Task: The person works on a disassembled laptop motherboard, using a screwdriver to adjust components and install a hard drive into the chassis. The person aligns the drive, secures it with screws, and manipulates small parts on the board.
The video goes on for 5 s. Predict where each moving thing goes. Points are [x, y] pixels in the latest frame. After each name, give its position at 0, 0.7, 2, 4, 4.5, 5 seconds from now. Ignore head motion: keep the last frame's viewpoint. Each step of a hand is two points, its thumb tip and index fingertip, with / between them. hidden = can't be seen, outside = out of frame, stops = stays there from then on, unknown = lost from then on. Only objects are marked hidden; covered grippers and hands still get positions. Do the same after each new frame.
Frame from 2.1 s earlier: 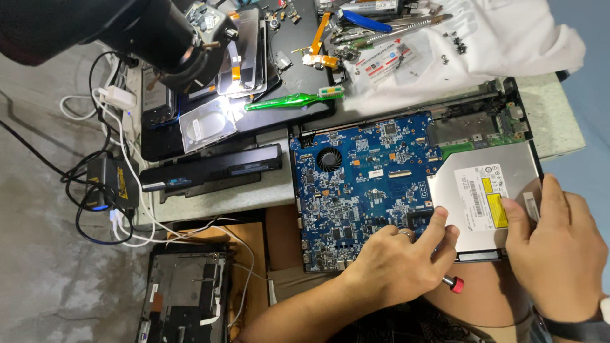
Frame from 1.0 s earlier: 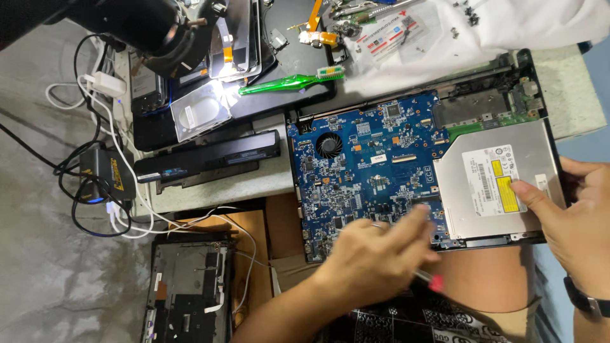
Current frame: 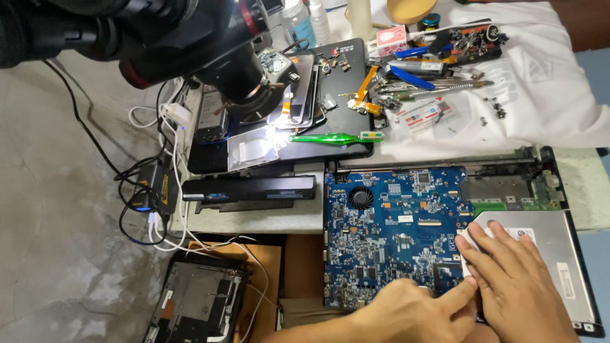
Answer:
silver optical drive with yellow label: [526, 264] [524, 251] stops
red-capped precision screwdriver: [471, 233] [464, 120] [461, 246] hidden [465, 310] [448, 255]
left hand: [451, 323]/[460, 306] [452, 111]/[449, 117] [456, 236]/[459, 230] unknown
right hand: [473, 274]/[462, 238] [477, 264]/[464, 234] [469, 255]/[475, 237] [519, 254]/[513, 250] [525, 262]/[524, 259] [523, 261]/[518, 254]

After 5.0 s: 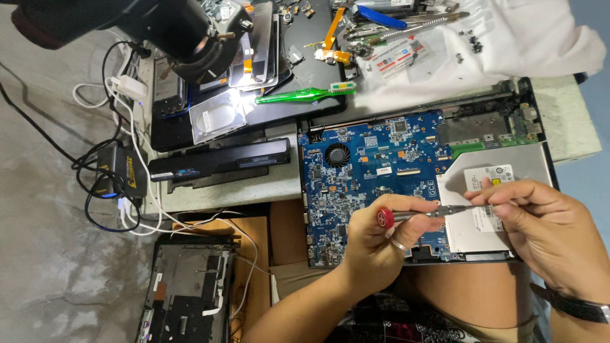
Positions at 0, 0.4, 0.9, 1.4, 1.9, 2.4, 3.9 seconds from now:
red-capped precision screwdriver: [419, 213] [425, 217] [426, 208] [426, 207] [418, 197] [408, 188] [405, 195]
left hand: [424, 222]/[427, 209] [429, 222]/[434, 209] [431, 214]/[433, 203] [430, 211]/[428, 202] [430, 206]/[385, 175] [411, 194]/[376, 169] [403, 195]/[371, 167]
right hand: [499, 207]/[493, 202] [499, 207]/[493, 202] [499, 203]/[491, 200] [490, 201]/[480, 200] [483, 207]/[475, 207] [484, 205]/[475, 201] [472, 225]/[472, 201]

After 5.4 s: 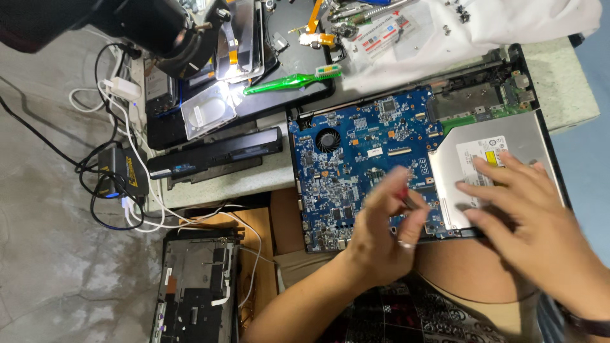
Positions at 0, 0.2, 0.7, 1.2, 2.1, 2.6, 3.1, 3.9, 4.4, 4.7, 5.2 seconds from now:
silver optical drive with yellow label: [494, 170] [494, 170] [491, 173] [488, 172] [569, 137] [434, 107] [409, 111] [309, 201] [310, 200] [329, 189] [538, 182]
red-capped precision screwdriver: [412, 203] [383, 186] [427, 209] [439, 219] [420, 192] [355, 167] [338, 173] [265, 234] [265, 233] [270, 232] [419, 209]
left hand: [425, 214]/[405, 174] [394, 199]/[385, 154] [436, 217]/[433, 195] [421, 216]/[440, 176] [438, 198]/[437, 170] [385, 154]/[379, 159] [360, 150]/[366, 151] [267, 216]/[278, 215] [269, 215]/[280, 213] [291, 219]/[294, 216] [453, 231]/[447, 197]
right hand: [474, 216]/[470, 186] [538, 178]/[559, 168] [526, 177]/[557, 146] [525, 166]/[551, 139] [586, 153]/[596, 134] [512, 183]/[521, 155] [455, 255]/[446, 238] [463, 246]/[461, 234] [458, 239]/[459, 236] [493, 205]/[490, 205] [569, 183]/[559, 185]

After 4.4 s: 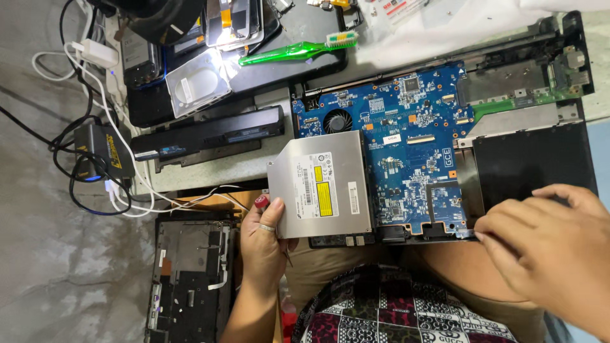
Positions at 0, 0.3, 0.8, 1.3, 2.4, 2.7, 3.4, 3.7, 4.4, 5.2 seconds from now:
silver optical drive with yellow label: [319, 185] [342, 175] [577, 176] [548, 159] [529, 165] [532, 164] [516, 167] [521, 164] [540, 170] [544, 174]
red-capped precision screwdriver: [270, 221] [276, 222] [451, 205] [338, 218] [326, 219] [297, 205] [298, 211] [348, 225] [484, 249] [453, 242]
left hand: [275, 201]/[287, 199] [300, 209]/[304, 205] [492, 234]/[483, 193] [373, 220]/[375, 201] [338, 202]/[333, 181] [317, 194]/[300, 168] [317, 192]/[303, 170] [359, 208]/[356, 186] [464, 220]/[477, 191] [453, 242]/[453, 199]
right hand: [483, 237]/[485, 233] [524, 200]/[520, 200] outside/[596, 179] [601, 164]/[585, 166] [586, 158]/[579, 161] [586, 172]/[579, 180] [563, 173]/[567, 180] [571, 166]/[581, 172] [591, 155]/[606, 157] [488, 196]/[482, 180]

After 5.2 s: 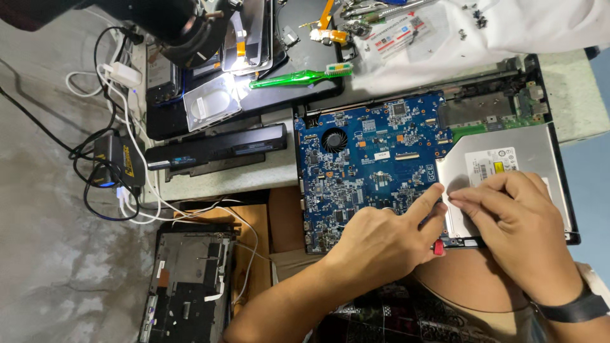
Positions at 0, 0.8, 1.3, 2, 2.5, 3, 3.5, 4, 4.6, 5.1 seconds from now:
red-capped precision screwdriver: [435, 248] [362, 170] [414, 193] [410, 177] [411, 177] [411, 177] [411, 179] [401, 200] [414, 209] [414, 211]
left hand: [434, 248]/[434, 208] [387, 169]/[398, 183] [415, 183]/[396, 153] [405, 170]/[386, 152] [407, 170]/[389, 152] [408, 169]/[387, 149] [407, 170]/[388, 151] [415, 193]/[404, 166] [434, 238]/[438, 215] [431, 242]/[436, 226]
right hand: [466, 207]/[460, 192] [467, 208]/[469, 194] [465, 214]/[467, 205] [463, 205]/[463, 194] [463, 206]/[463, 195] [468, 206]/[466, 196] [465, 210]/[464, 199] [474, 232]/[468, 222] [469, 238]/[461, 228] [470, 235]/[466, 227]

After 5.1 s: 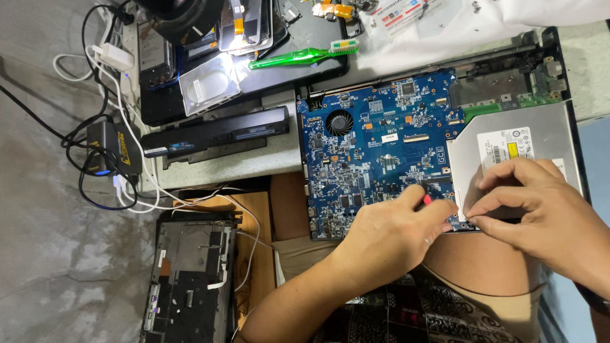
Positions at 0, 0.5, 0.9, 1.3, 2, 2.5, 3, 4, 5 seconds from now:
red-capped precision screwdriver: [426, 200] [432, 226] [433, 225] [432, 224] [432, 224] [433, 224] [434, 225] [422, 218] [465, 217]
left hand: [443, 232]/[449, 215] [437, 245]/[457, 225] [438, 243]/[457, 221] [436, 244]/[457, 222] [435, 243]/[456, 221] [435, 244]/[456, 219] [435, 243]/[456, 219] [418, 245]/[465, 211] [482, 219]/[480, 202]
right hand: [482, 223]/[477, 215] [483, 223]/[477, 214] [482, 227]/[474, 213] [475, 226]/[475, 212] [474, 221]/[476, 211] [473, 226]/[477, 214] [472, 224]/[477, 213] [476, 219]/[476, 207] [493, 241]/[484, 218]

